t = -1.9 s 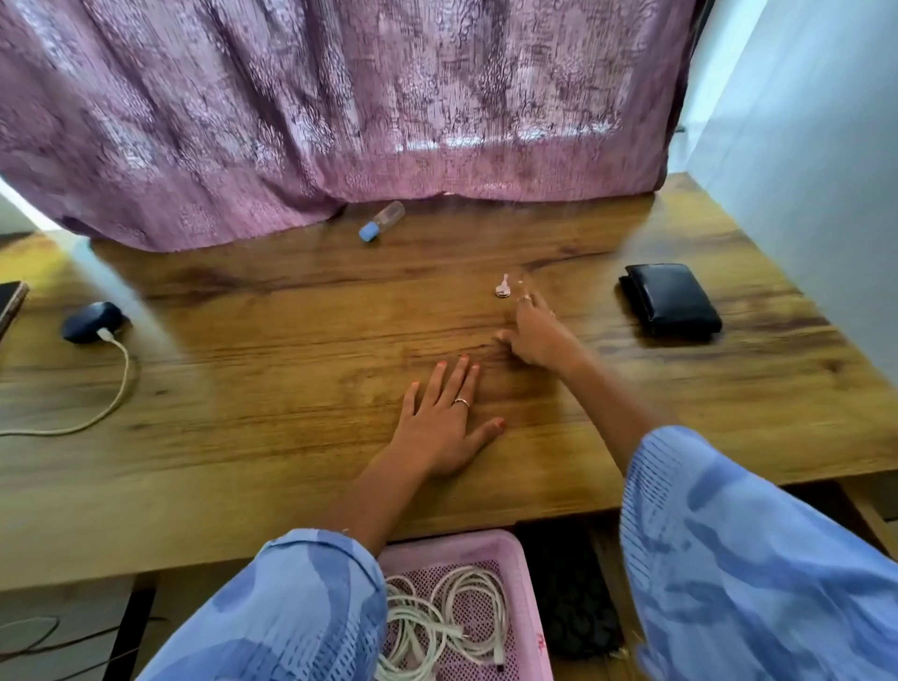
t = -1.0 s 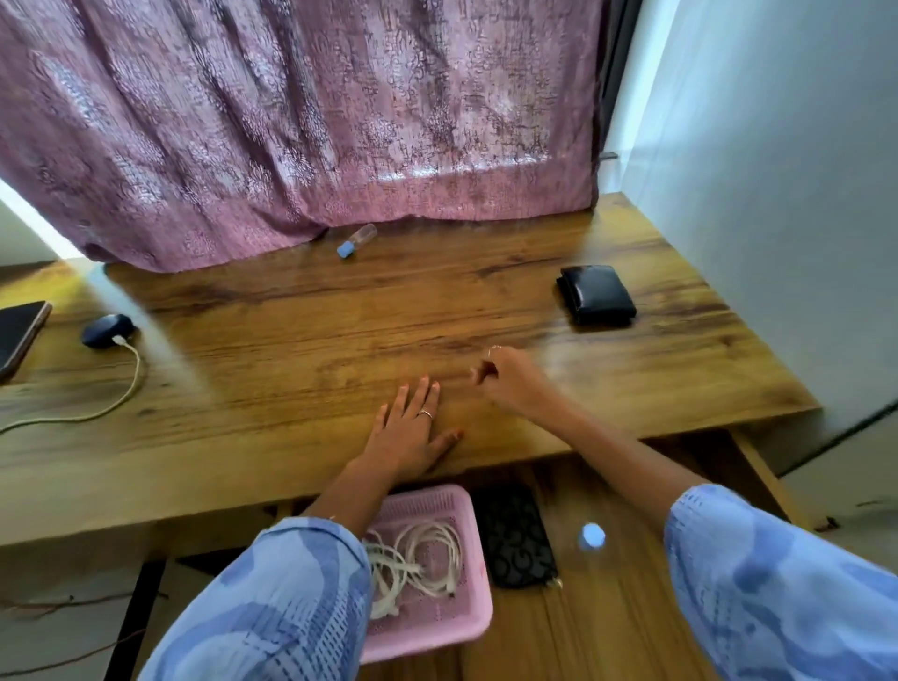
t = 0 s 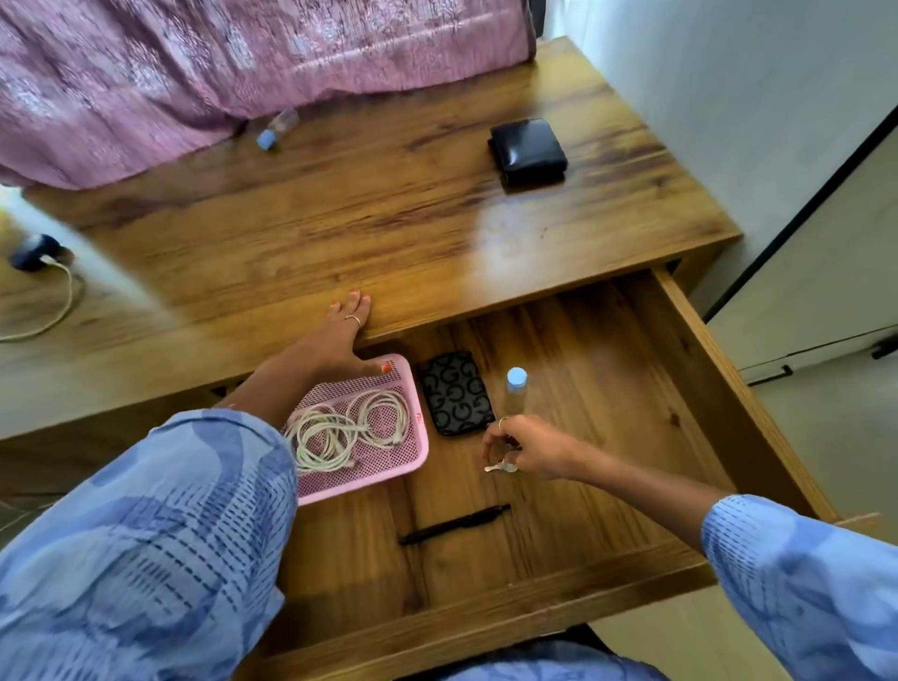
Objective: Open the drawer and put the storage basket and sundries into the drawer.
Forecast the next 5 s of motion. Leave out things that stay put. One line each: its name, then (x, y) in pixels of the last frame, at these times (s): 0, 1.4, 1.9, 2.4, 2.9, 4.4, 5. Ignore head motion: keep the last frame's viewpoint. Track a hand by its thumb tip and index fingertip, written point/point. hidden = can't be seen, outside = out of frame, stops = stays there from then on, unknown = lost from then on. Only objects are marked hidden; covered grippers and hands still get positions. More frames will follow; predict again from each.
small clear bottle with blue cap: (276, 129) (276, 129) (282, 145) (339, 191) (553, 272) (546, 386) (546, 386)
left hand: (390, 367)/(366, 290) (276, 196)/(266, 169) (261, 187)/(267, 170) (282, 268)/(287, 248) (382, 306)/(346, 297) (481, 295)/(491, 282) (484, 297)/(491, 275)
right hand: (510, 453)/(485, 453) (293, 149)/(301, 145) (293, 131)/(285, 124) (345, 204)/(342, 179) (519, 288)/(538, 288) (549, 198)/(550, 173) (488, 172)/(529, 124)

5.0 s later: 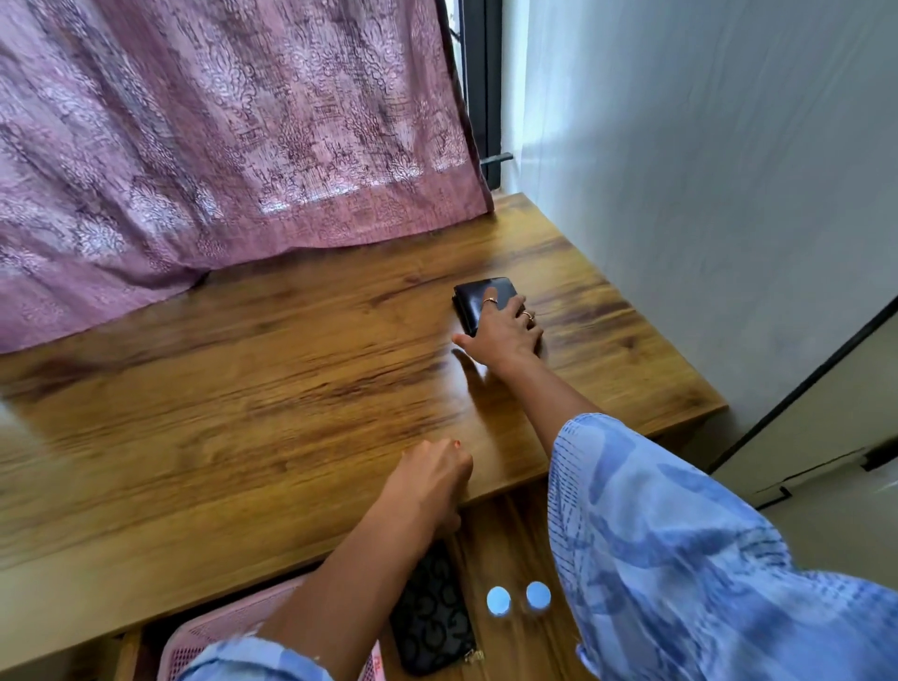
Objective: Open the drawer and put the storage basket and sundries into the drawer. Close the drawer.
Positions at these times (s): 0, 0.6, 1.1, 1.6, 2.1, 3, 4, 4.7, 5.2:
black leather wallet: (485, 303) (486, 332) (572, 480) (596, 582) (598, 593) (596, 579) (596, 579) hidden hidden
wooden desk drawer: (498, 625) (498, 625) (498, 625) (498, 625) (498, 625) (498, 625) (466, 652) (430, 566) (426, 534)
left hand: (454, 495)/(462, 460) (451, 498)/(460, 463) (444, 509)/(455, 457) (424, 542)/(442, 471) (469, 595)/(446, 512) outside outside outside/(305, 655) (298, 589)/(287, 509)
right hand: (454, 335)/(493, 286) (466, 357)/(489, 313) (563, 535)/(572, 459) (580, 629)/(596, 555) (578, 658)/(613, 573) outside outside outside/(412, 630) (429, 567)/(386, 497)

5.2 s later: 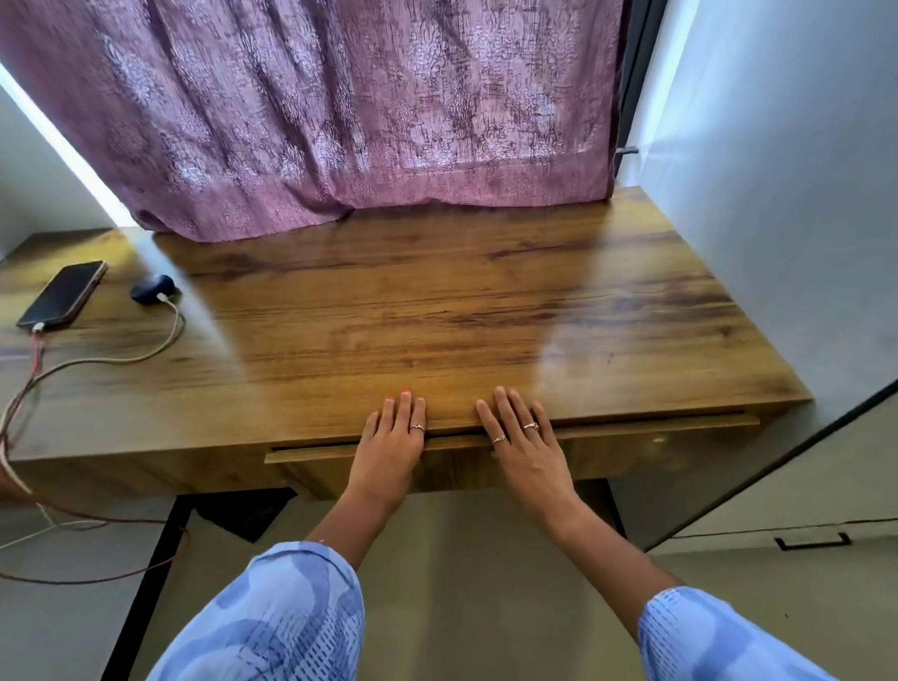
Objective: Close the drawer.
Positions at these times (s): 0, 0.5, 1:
wooden desk drawer: (505, 449) (480, 446) (472, 449)

